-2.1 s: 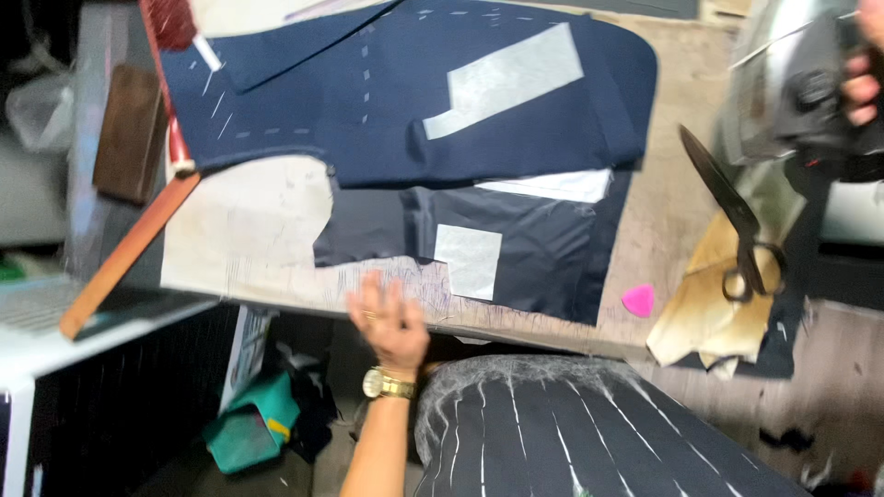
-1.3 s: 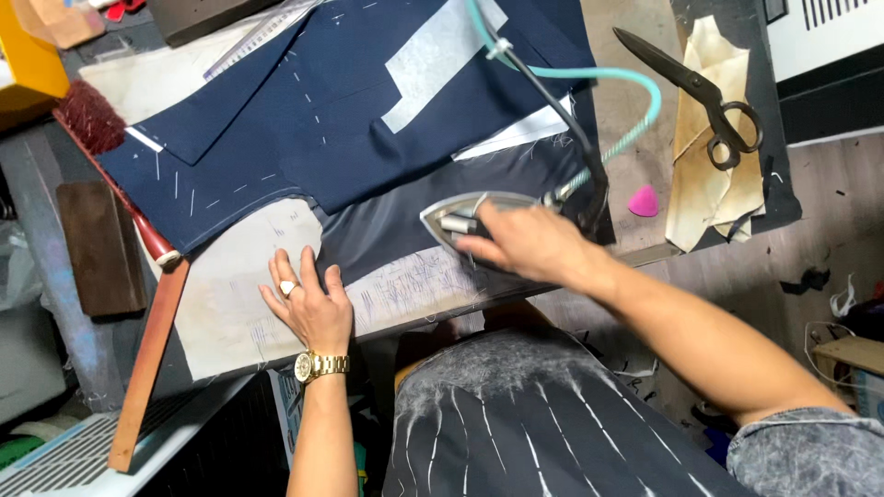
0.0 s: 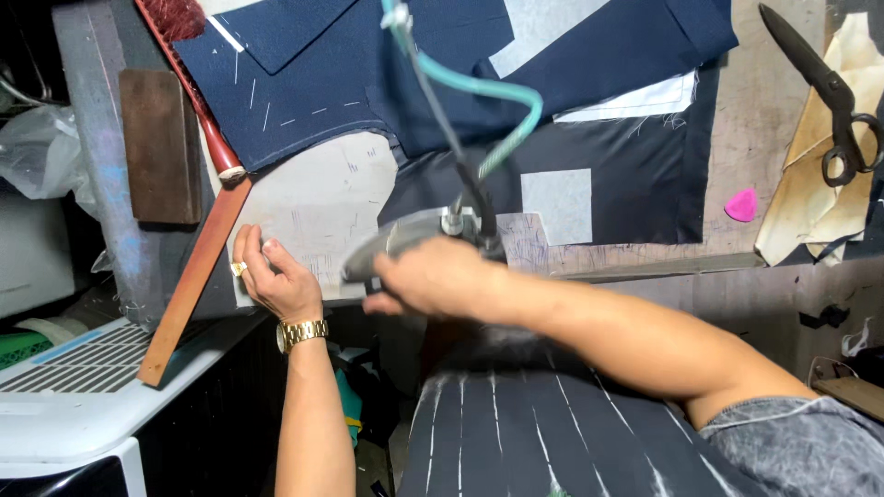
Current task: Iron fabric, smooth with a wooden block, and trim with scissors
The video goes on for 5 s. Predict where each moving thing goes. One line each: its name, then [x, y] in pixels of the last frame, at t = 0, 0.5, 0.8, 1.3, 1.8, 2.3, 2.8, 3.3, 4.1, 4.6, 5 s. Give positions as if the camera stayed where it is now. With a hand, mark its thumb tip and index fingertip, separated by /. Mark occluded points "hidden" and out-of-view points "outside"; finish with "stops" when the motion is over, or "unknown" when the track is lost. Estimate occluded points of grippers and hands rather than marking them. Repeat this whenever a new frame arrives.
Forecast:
steam iron: [421, 251] [591, 203] [652, 172] [691, 306] [567, 175] [584, 171] [568, 179] [572, 190] [592, 179] [603, 218] [609, 253]
dark wooden block: [160, 146] [160, 146] [160, 146] [160, 146] [160, 146] [160, 146] [159, 136] [121, 167] [312, 224] stops
left hand: [268, 242]/[257, 227] [280, 244]/[272, 229] [295, 240]/[288, 228] [290, 236]/[280, 223] [286, 239]/[276, 227] [281, 237]/[270, 224] [199, 171]/[148, 143] [171, 189]/[109, 174] [348, 235]/[317, 226] stops
right hand: [373, 305]/[400, 276] [571, 228]/[595, 205] [611, 215]/[634, 190] [664, 318]/[680, 288] [528, 212]/[564, 181] [558, 202]/[599, 181] [533, 198]/[584, 179] [532, 204]/[576, 183] [551, 191]/[585, 176] [566, 258]/[603, 226] [572, 301]/[614, 270]

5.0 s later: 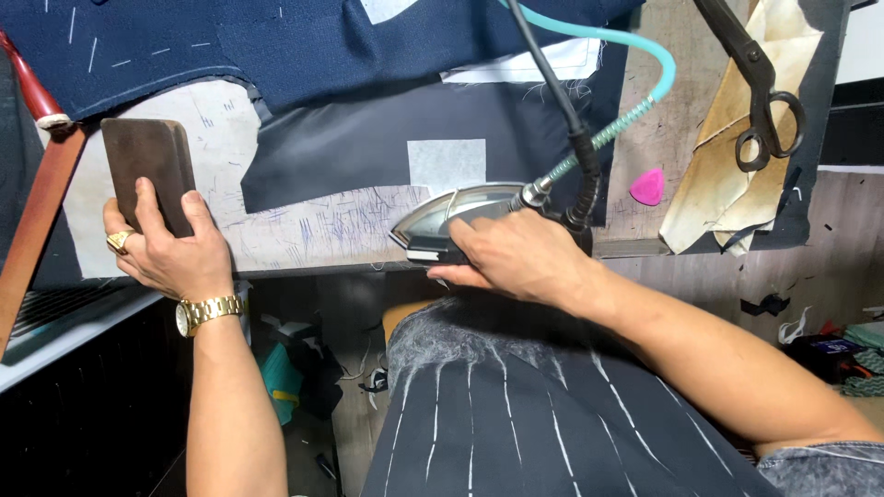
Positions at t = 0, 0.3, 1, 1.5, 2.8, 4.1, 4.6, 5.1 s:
steam iron: [477, 224] [492, 234] [405, 140] [455, 134] [420, 132] [409, 136] [449, 165] [455, 191]
dark wooden block: [149, 179] [145, 178] [147, 178] [143, 170] [137, 193] [136, 174] stops
left hand: [189, 198]/[145, 182] [187, 196]/[142, 182] [189, 195]/[147, 184] [188, 191]/[145, 180] [328, 190]/[311, 160] [181, 194]/[150, 178] stops
right hand: [434, 275]/[482, 243] [454, 285]/[503, 260] [369, 164]/[427, 138] [433, 160]/[490, 137] [387, 146]/[445, 135] [379, 168]/[430, 141] [427, 212]/[483, 181] [431, 243]/[477, 208]

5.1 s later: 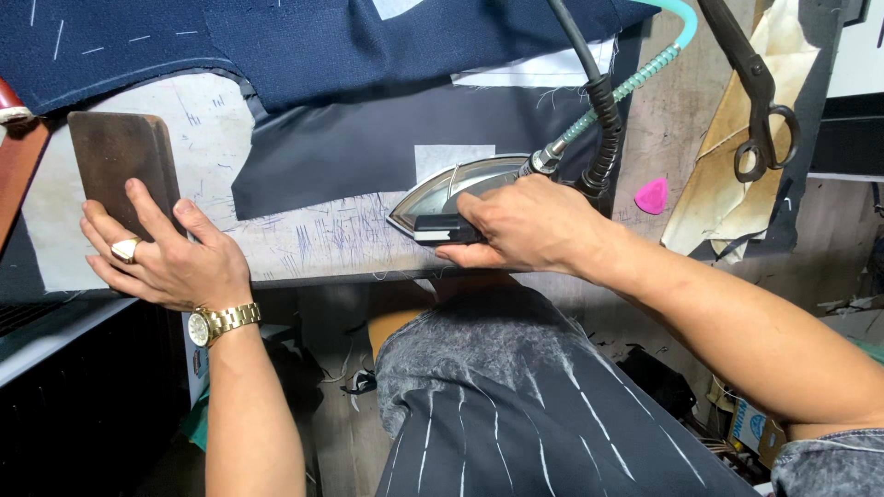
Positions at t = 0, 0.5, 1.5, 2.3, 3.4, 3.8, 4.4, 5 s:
steam iron: [470, 204] [484, 225] [448, 136] [493, 253] outside outside outside outside
dark wooden block: [126, 179] [127, 179] [126, 181] [401, 152] [175, 203] [116, 216] stops
navy jacket panel: [345, 62] [345, 62] [345, 62] [345, 62] [345, 62] [345, 62] [405, 19] [401, 6]
left hand: [175, 202]/[135, 183] [175, 204]/[134, 183] [171, 203]/[135, 185] [391, 193]/[399, 150] [240, 218]/[180, 205] [197, 162]/[186, 137] [412, 155]/[383, 141] [357, 159]/[358, 138]
right hand: [445, 258]/[492, 221] [450, 273]/[503, 246] [416, 174]/[463, 134] [463, 303]/[503, 278] outside unknown

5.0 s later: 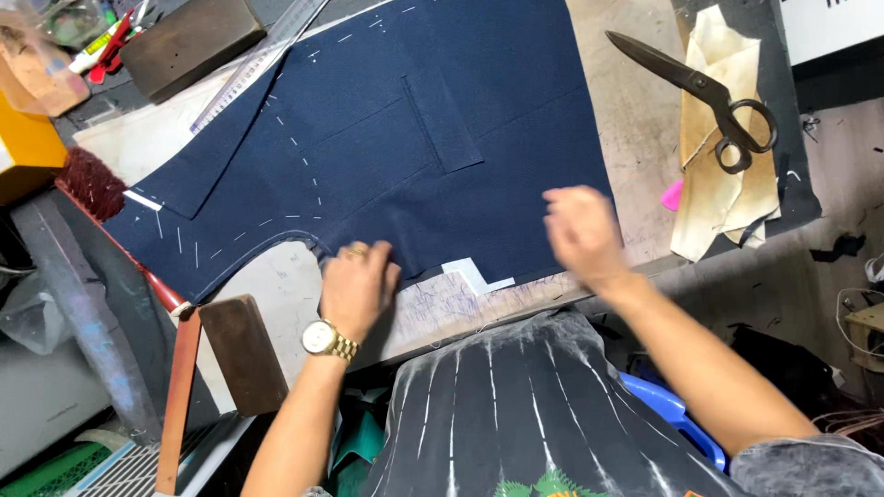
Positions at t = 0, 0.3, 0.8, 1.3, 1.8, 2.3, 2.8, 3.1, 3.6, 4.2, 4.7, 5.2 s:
navy jacket panel: [387, 159] [387, 159] [414, 153] [427, 157] [420, 162] [400, 159] [388, 163] [406, 152] [406, 152] [404, 155] [398, 163] [381, 164]
red clothes brush: [110, 218] [110, 218] [110, 218] [110, 218] [110, 218] [134, 226] [120, 234] [129, 233] [69, 249] stops
long wooden ruler: [178, 400] [178, 400] [178, 400] [178, 400] [178, 400] [174, 386] [139, 354] [158, 350] [147, 370] [151, 354] stops
clear plastic ruler: [260, 62] [260, 62] [260, 62] [253, 38] outside [209, 17] stops
left hand: [388, 266]/[384, 251] [406, 289]/[408, 277] [231, 322]/[197, 310] [185, 130]/[189, 120] [176, 88]/[174, 98] [187, 317]/[148, 314] [130, 320]/[87, 306] [145, 330]/[117, 330] [133, 337]/[114, 319] [234, 195]/[198, 160] [240, 200]/[203, 167] [231, 186]/[186, 155]
right hand: [550, 214]/[546, 199] [432, 291]/[424, 276] [573, 34]/[596, 20] [566, 31]/[595, 3] [573, 19]/outside [238, 146]/[224, 130] [196, 154]/[183, 151] [265, 183]/[241, 167] [456, 154]/[456, 141] [451, 174]/[457, 144] [441, 179]/[448, 159] [401, 169]/[409, 149]

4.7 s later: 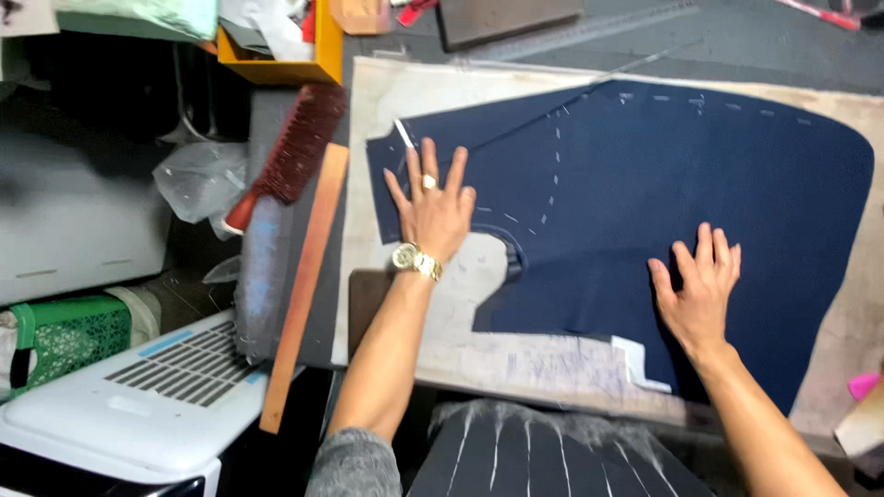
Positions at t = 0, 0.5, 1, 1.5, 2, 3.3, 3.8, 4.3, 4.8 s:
navy jacket panel: [622, 228] [599, 218] stops
left hand: [471, 192]/[460, 149] [469, 176]/[452, 131] [527, 293]/[537, 270] [578, 363]/[580, 330] [559, 318]/[567, 296] [557, 351]/[566, 330] [564, 351]/[574, 327] [568, 363]/[576, 335] [547, 308]/[563, 291]
right hand: [658, 263]/[677, 250] [624, 236]/[643, 222] [671, 279]/[680, 272] [608, 368]/[607, 360] [600, 342]/[599, 331] [643, 371]/[657, 363] [612, 367]/[619, 353] [590, 374]/[594, 361] [631, 328]/[630, 315]

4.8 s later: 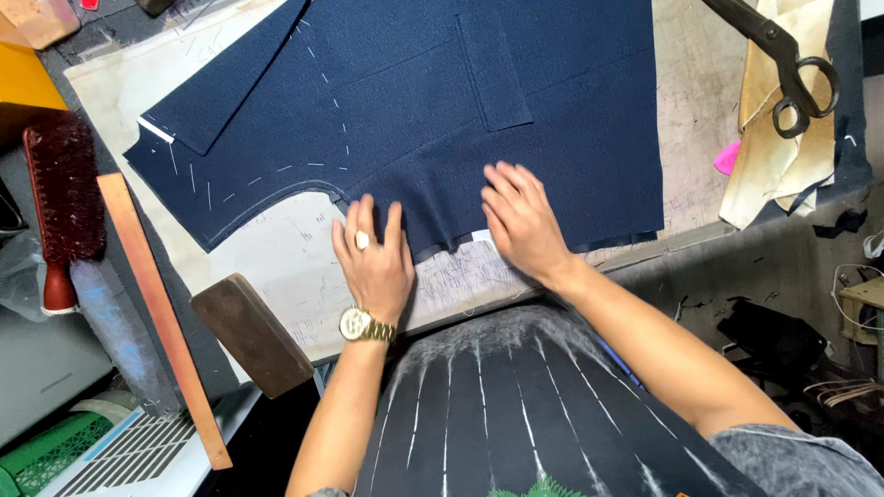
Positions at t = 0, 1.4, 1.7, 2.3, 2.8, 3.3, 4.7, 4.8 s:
left hand: [401, 233]/[403, 209] [530, 151]/[552, 127] [568, 128]/[586, 109] [428, 245]/[437, 219] [418, 260]/[420, 240] [445, 257]/[450, 239] [339, 124]/[316, 87] [337, 113]/[306, 71]
right hand: [484, 213]/[478, 202] [643, 212]/[651, 196] [666, 237]/[674, 226] [506, 237]/[499, 227] [530, 226]/[529, 217] [670, 186]/[697, 172] [548, 103]/[562, 71] [532, 100]/[548, 57]

